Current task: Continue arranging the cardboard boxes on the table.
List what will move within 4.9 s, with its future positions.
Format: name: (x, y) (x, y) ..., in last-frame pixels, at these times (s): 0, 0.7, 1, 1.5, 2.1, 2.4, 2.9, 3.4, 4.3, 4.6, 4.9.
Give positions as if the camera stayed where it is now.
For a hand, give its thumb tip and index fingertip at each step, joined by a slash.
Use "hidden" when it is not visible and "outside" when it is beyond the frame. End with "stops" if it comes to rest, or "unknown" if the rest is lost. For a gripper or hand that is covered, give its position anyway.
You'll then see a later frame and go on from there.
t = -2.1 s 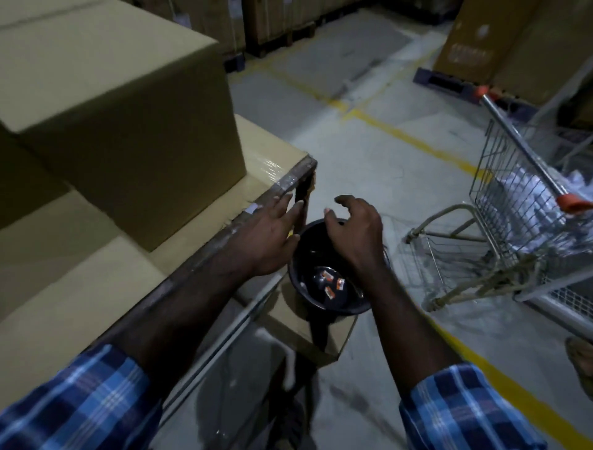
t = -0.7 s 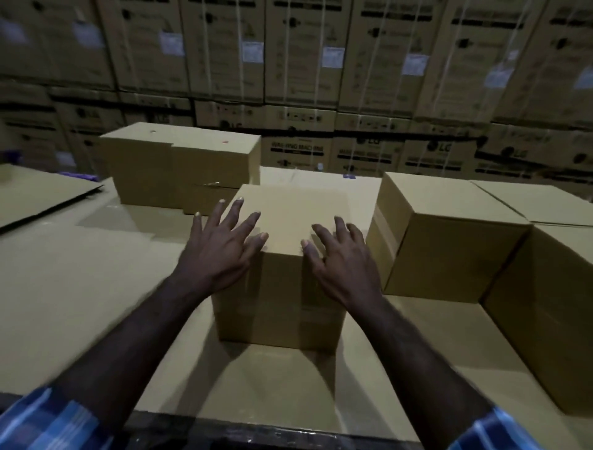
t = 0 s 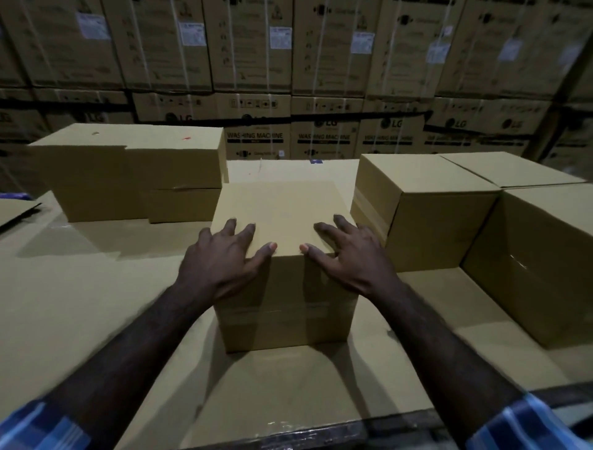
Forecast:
plain cardboard box: (285, 262) (343, 267) (412, 286) (464, 289) (451, 277) (448, 275) (463, 270) stops
left hand: (273, 244)/(251, 224) (354, 248)/(325, 228) (470, 272)/(422, 246) (573, 283)/(509, 254) (566, 265)/(509, 239) (566, 263)/(513, 234) (558, 247)/(510, 215) (338, 191)/(311, 156) (133, 162)/(111, 135) (139, 162)/(122, 140) (135, 158)/(123, 138)
right hand: (306, 245)/(318, 222) (392, 255)/(395, 226) (508, 281)/(494, 249) outside/(572, 253) outside/(562, 236) outside/(560, 232) (591, 232)/(551, 213) (361, 189)/(364, 164) (166, 161)/(169, 143) (166, 160)/(171, 144) (165, 152)/(175, 142)

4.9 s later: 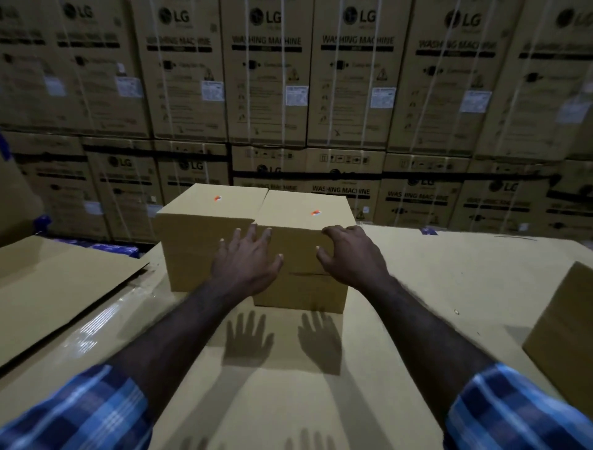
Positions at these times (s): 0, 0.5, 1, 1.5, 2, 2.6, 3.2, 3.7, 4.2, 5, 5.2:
cardboard box with loose taped seam: (302, 251) (302, 251) (307, 253) (349, 259) (440, 365) outside outside outside stops
orange and white label: (316, 212) (316, 212) (316, 212) (316, 212) (316, 212) (316, 212) (316, 212) (316, 212) (428, 349) (441, 386) (468, 369)
left hand: (282, 253)/(268, 224) (284, 237)/(272, 218) (288, 228)/(276, 220) (330, 237)/(319, 227) (458, 374)/(420, 336) outside outside outside/(491, 422) outside/(492, 411) outside/(489, 403) outside/(489, 403)
right hand: (317, 247)/(325, 231) (323, 225)/(335, 224) (333, 224)/(346, 221) (394, 228)/(406, 221) (561, 343)/(561, 321) outside outside outside/(587, 446) (590, 441)/(577, 437) outside outside

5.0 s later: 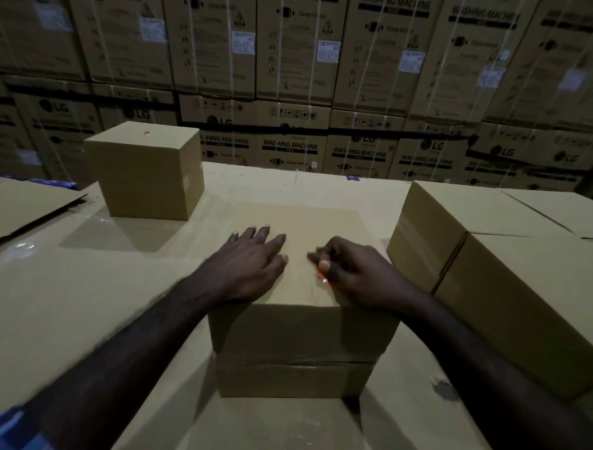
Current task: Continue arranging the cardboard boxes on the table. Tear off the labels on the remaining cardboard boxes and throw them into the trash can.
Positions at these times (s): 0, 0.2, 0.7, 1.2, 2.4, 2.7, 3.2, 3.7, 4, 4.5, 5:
orange and white label: (322, 275) (343, 263) (330, 264) (325, 282) (451, 247) outside outside outside outside outside hidden
left hand: (286, 256)/(285, 230) (285, 256)/(285, 230) (286, 256)/(286, 230) (287, 256)/(285, 230) (393, 263)/(387, 227) (558, 304)/(551, 252) outside outside outside outside outside
right hand: (320, 260)/(319, 260) (336, 250)/(336, 252) (326, 248)/(322, 249) (319, 264)/(317, 266) (459, 232)/(457, 223) outside outside outside outside outside outside

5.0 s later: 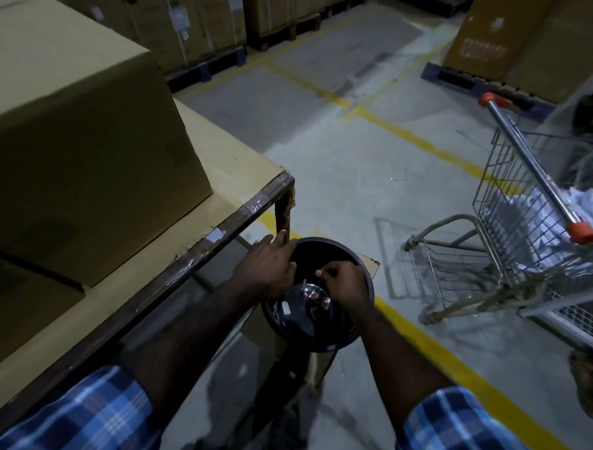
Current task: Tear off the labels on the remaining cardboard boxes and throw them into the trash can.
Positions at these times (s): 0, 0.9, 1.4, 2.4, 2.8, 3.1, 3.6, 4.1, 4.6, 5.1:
left hand: (294, 262)/(294, 235) (143, 281)/(146, 209) unknown
right hand: (320, 274)/(320, 279) (203, 220)/(219, 207) unknown

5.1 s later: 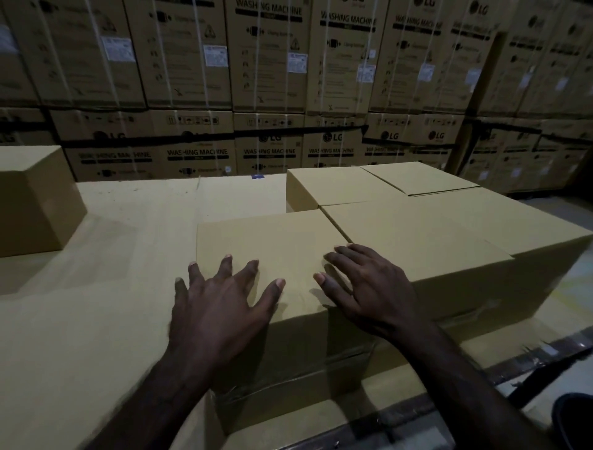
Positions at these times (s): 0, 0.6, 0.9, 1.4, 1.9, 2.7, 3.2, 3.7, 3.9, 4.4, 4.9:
taped cardboard box: (37, 199) (37, 199) (37, 199) (37, 199) (37, 199) outside outside outside outside outside (20, 347)
left hand: (281, 284)/(255, 254) (123, 224)/(109, 193) outside outside outside outside outside outside outside outside outside
right hand: (320, 273)/(325, 258) (156, 209)/(183, 199) (8, 186)/(54, 174) outside outside outside/(13, 161) outside/(16, 154) (32, 166)/(45, 159) (30, 202)/(49, 190) (38, 288)/(52, 272) (34, 317)/(70, 294)

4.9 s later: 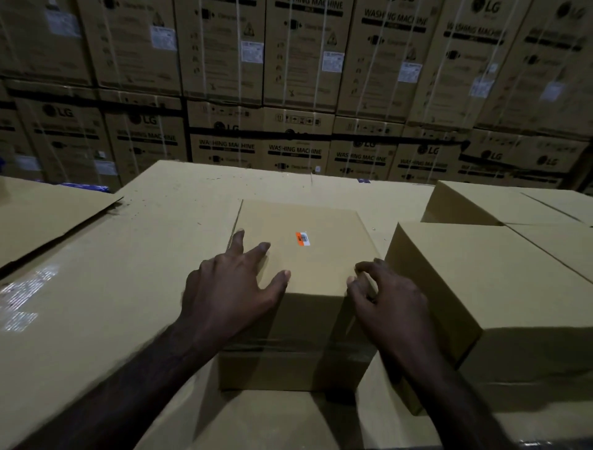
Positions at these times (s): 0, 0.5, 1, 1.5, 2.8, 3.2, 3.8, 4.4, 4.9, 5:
orange and white label: (302, 238) (302, 238) (302, 238) (302, 238) (302, 230) (301, 231) (302, 227) (312, 235) (318, 234) (322, 228)
left hand: (290, 270)/(267, 236) (289, 247)/(275, 216) (289, 237)/(276, 207) (287, 235)/(273, 208) (288, 235)/(277, 208) (288, 235)/(276, 208) (287, 235)/(276, 208) (282, 231)/(275, 208) (281, 233)/(276, 212) (281, 233)/(276, 212)
right hand: (350, 277)/(355, 264) (311, 232)/(311, 225) (318, 232)/(307, 228) (319, 234)/(304, 227) (311, 234)/(304, 232) (304, 229)/(302, 234) (306, 224)/(301, 230) (320, 242)/(313, 244) (324, 236)/(317, 239) (325, 228)/(320, 233)

